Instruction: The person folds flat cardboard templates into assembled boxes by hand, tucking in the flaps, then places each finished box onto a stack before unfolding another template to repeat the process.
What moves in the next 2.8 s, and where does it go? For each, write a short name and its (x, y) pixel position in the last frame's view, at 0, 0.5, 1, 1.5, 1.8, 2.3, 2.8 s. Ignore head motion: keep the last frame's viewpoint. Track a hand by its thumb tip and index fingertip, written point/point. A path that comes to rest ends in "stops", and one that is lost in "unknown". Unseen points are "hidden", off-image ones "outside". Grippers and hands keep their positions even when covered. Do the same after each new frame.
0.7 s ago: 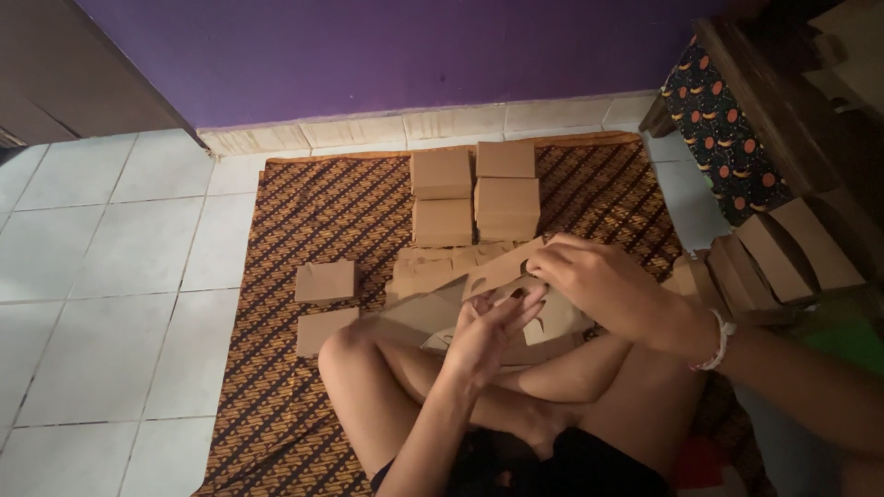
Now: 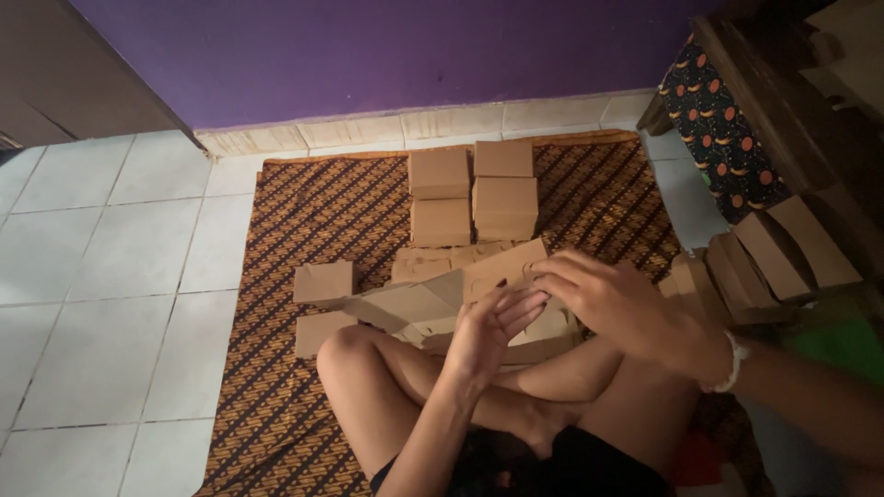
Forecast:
flat brown cardboard box template: (486, 295) (489, 300) (490, 314) (501, 306) (506, 306) (500, 296) (495, 273)
left hand: (504, 288)/(527, 286) (523, 292)/(546, 299) (538, 304)/(538, 309) (477, 277)/(500, 290) (455, 271)/(485, 283) (455, 278)/(463, 287) (476, 276)/(471, 263)
right hand: (551, 282)/(555, 292) (524, 291)/(512, 277) (518, 288)/(510, 289) (537, 266)/(534, 268) (539, 266)/(540, 268) (547, 257)/(528, 259) (538, 240)/(534, 241)

